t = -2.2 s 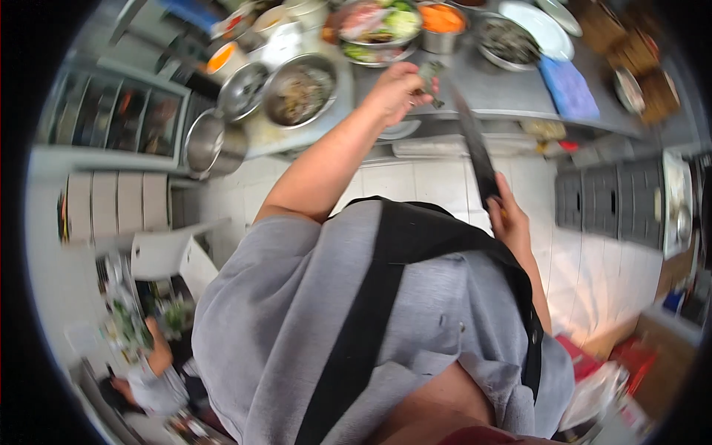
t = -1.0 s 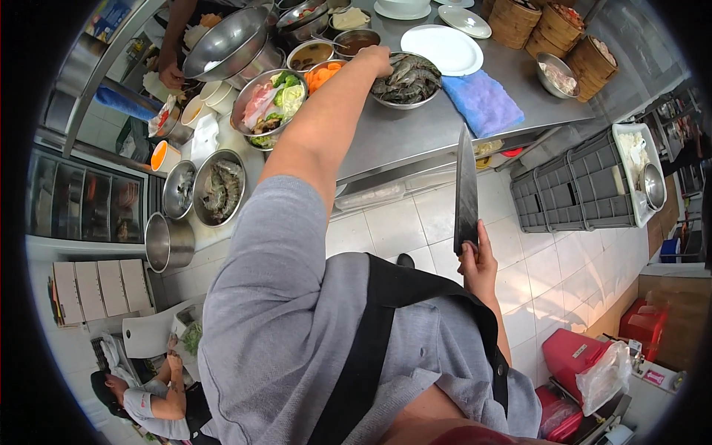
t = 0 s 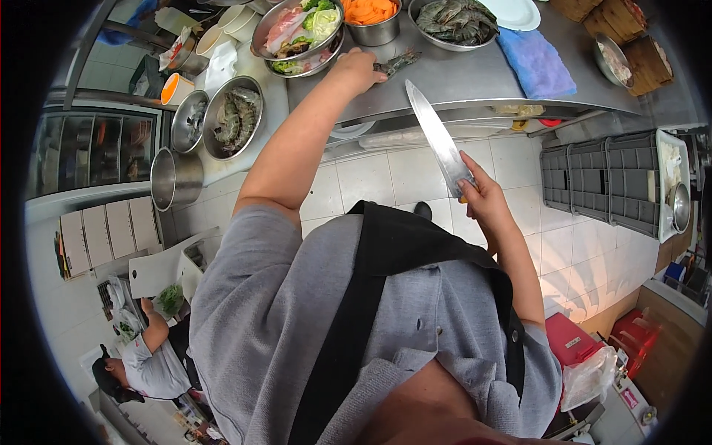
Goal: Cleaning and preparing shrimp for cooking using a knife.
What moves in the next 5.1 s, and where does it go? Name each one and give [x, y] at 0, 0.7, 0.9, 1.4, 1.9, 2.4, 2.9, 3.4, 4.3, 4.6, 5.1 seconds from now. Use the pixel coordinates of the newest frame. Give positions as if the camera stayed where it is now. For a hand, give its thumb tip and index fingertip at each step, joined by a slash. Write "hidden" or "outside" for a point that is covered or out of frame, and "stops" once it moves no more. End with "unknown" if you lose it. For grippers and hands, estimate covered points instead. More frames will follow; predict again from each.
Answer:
large knife with yellow handle: [442, 147] [442, 144] [450, 142] [434, 142] [436, 143] [421, 150] [409, 150] [412, 151] [398, 149] [392, 151] [391, 151]
raw grey shrimp: [396, 63] [402, 63] [402, 66] [396, 60] [398, 61] [392, 60] [391, 57] [388, 58] [382, 58] stops
left hand: [375, 77]/[373, 55] [383, 75]/[383, 66] [381, 77]/[382, 70] [385, 77]/[378, 67] [386, 74]/[380, 65] [385, 73]/[376, 66] [384, 71]/[373, 64] [373, 80]/[369, 72] stops
right hand: [460, 186]/[462, 157] [458, 167]/[455, 138] [467, 162]/[461, 132] [442, 163]/[442, 134] [447, 162]/[446, 132] [431, 172]/[432, 143] [417, 174]/[423, 145] [418, 171]/[422, 141] [400, 170]/[409, 139] [396, 176]/[407, 147] [394, 172]/[404, 142]

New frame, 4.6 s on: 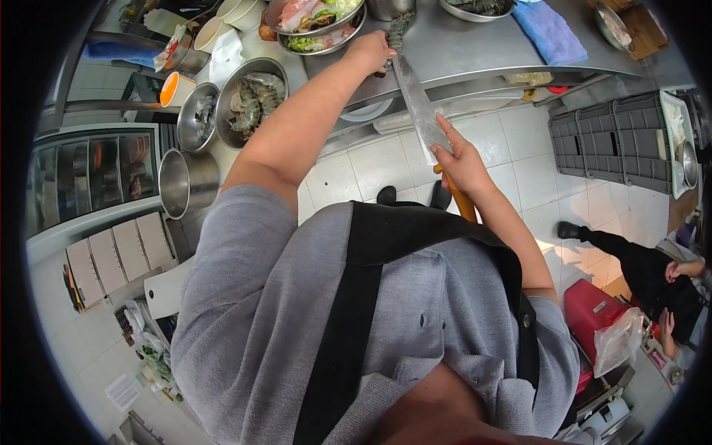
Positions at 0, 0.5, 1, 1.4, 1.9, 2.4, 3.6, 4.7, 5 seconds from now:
large knife with yellow handle: [425, 125] [424, 124] [439, 124] [445, 126] [477, 117] [511, 135] [461, 125] [465, 117] [459, 122]
raw grey shrimp: [396, 33] [395, 33] [397, 42] [379, 45] [252, 94] hidden hidden hidden hidden
left hand: [394, 53]/[382, 52] [390, 50]/[381, 51] [404, 45]/[391, 49] [378, 44]/[381, 46] [258, 110]/[243, 95] outside [394, 70]/[388, 57] [402, 70]/[400, 58] [406, 71]/[396, 58]
right hand: [433, 149]/[438, 119] [430, 145]/[434, 114] [455, 154]/[453, 120] [469, 170]/[471, 137] [491, 161]/[498, 130] [510, 184]/[525, 158] [481, 156]/[475, 127] [491, 142]/[479, 111] [479, 149]/[470, 117]

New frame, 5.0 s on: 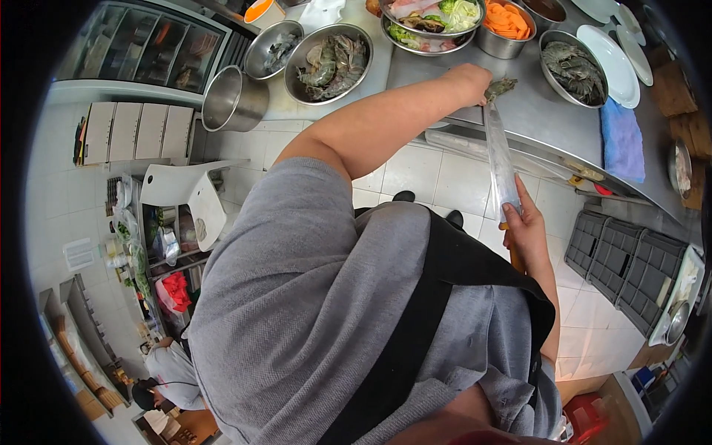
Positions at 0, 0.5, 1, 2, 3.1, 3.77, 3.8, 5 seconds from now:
large knife with yellow handle: [503, 176] [485, 169] [485, 177] [475, 174] [467, 172] [518, 186] [516, 179] [530, 188]
raw grey shrimp: [498, 89] [488, 80] [486, 86] [477, 83] [465, 80] [358, 54] [338, 58] hidden
left hand: [482, 105]/[480, 88] [481, 97]/[473, 82] [468, 102]/[466, 93] [459, 99]/[459, 91] [467, 100]/[453, 86] [364, 71]/[362, 49] [341, 70]/[339, 47] [486, 64]/[491, 43]
right hand: [507, 209]/[515, 177] [484, 202]/[498, 174] [484, 208]/[498, 179] [473, 204]/[488, 176] [463, 204]/[479, 177] [503, 234]/[523, 208] [506, 232]/[526, 206] [517, 234]/[538, 213]

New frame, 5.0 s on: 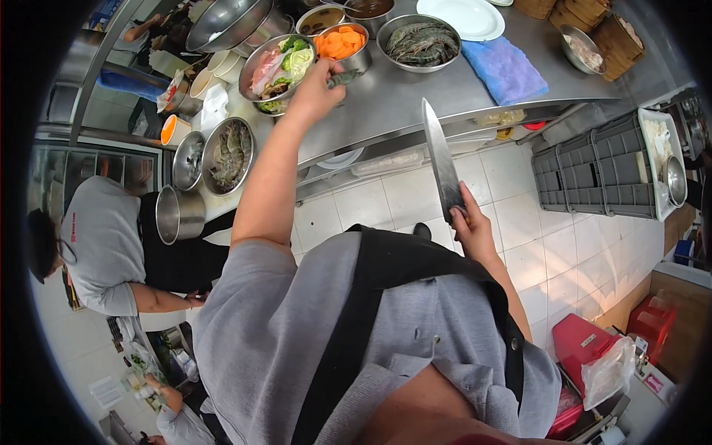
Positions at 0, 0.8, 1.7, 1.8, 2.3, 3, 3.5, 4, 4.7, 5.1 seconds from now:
large knife with yellow handle: [443, 167] [428, 173] [431, 167] [429, 168] [431, 174] [445, 171] [446, 167] [420, 176] [412, 175] [406, 178]
raw grey shrimp: [344, 79] hidden [344, 95] stops
left hand: [344, 89]/[340, 70] [434, 41]/[429, 27] [393, 117]/[377, 102] [391, 121]/[377, 103] [379, 119]/[375, 107] [380, 122]/[377, 109] [381, 123]/[376, 110] [381, 116]/[372, 107] [377, 120]/[371, 112] [378, 120]/[369, 113]
right hand: [454, 213]/[463, 184] [441, 213]/[446, 182] [446, 203]/[448, 175] [445, 202]/[447, 174] [447, 205]/[447, 176] [461, 195]/[455, 166] [463, 183]/[452, 154] [432, 203]/[433, 172] [419, 206]/[424, 176] [415, 210]/[420, 181]

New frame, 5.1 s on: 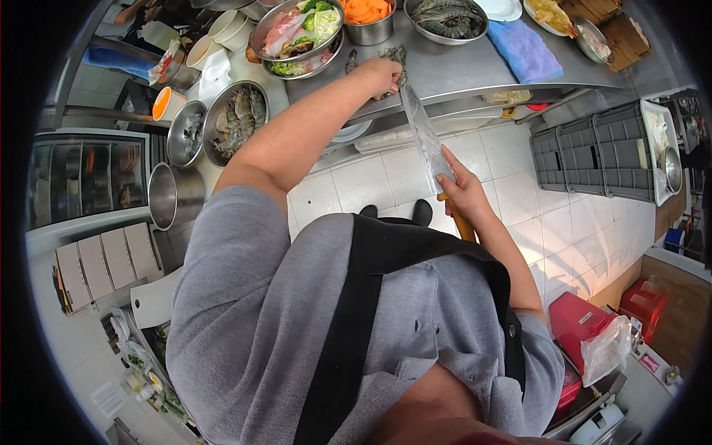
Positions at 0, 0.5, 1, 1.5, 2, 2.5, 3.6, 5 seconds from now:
large knife with yellow handle: [428, 149] [436, 150] [440, 147] [441, 150] [431, 145] [444, 146] [421, 149] [427, 139]
raw grey shrimp: [398, 67] [395, 66] [392, 63] [394, 68] [388, 63] [384, 63] [387, 69] [384, 74]
left hand: [396, 91]/[387, 83] [393, 90]/[387, 83] [393, 86]/[387, 79] [391, 87]/[385, 80] [390, 84]/[384, 79] [384, 86]/[379, 78] [389, 84]/[379, 83] [391, 76]/[378, 75]
right hand: [439, 181]/[441, 152] [447, 179]/[449, 149] [449, 168]/[449, 139] [452, 173]/[450, 142] [440, 171]/[441, 142] [457, 168]/[452, 139] [430, 171]/[431, 142] [450, 183]/[450, 149]

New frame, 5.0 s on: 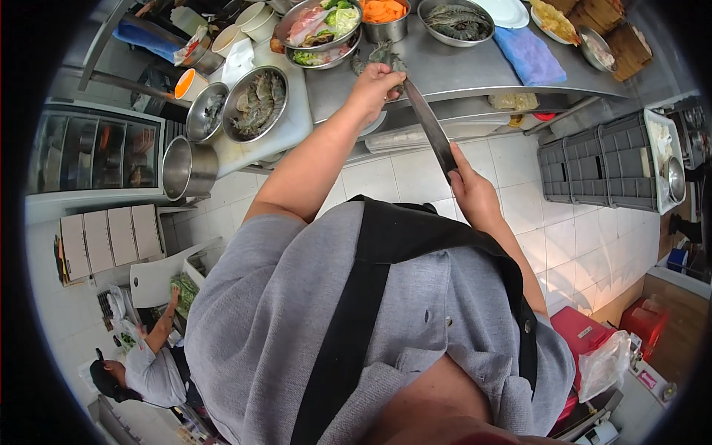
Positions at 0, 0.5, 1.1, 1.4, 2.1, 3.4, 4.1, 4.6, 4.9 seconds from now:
large knife with yellow handle: [434, 133] [448, 132] [485, 136] [508, 158] [436, 133] [451, 128] [439, 126] [424, 136] [418, 138]
raw grey shrimp: [374, 56] [374, 56] [374, 56] [378, 60] [384, 68] [391, 67] [386, 68] stops
raw grey shrimp: [397, 71] [299, 76] hidden hidden hidden hidden hidden hidden hidden
left hand: [404, 73]/[392, 72] [301, 86]/[288, 69] [401, 28]/[405, 22] [430, 34]/[424, 33] [379, 85]/[373, 74] [384, 87]/[376, 75] [384, 85]/[376, 75] [386, 83]/[371, 78] [383, 81]/[369, 78]
right hand: [454, 177]/[456, 144] [466, 182]/[470, 151] [482, 185]/[498, 158] [502, 204]/[520, 180] [453, 161]/[451, 134] [467, 146]/[457, 120] [454, 144]/[447, 119] [434, 156]/[431, 130] [427, 158]/[426, 132]

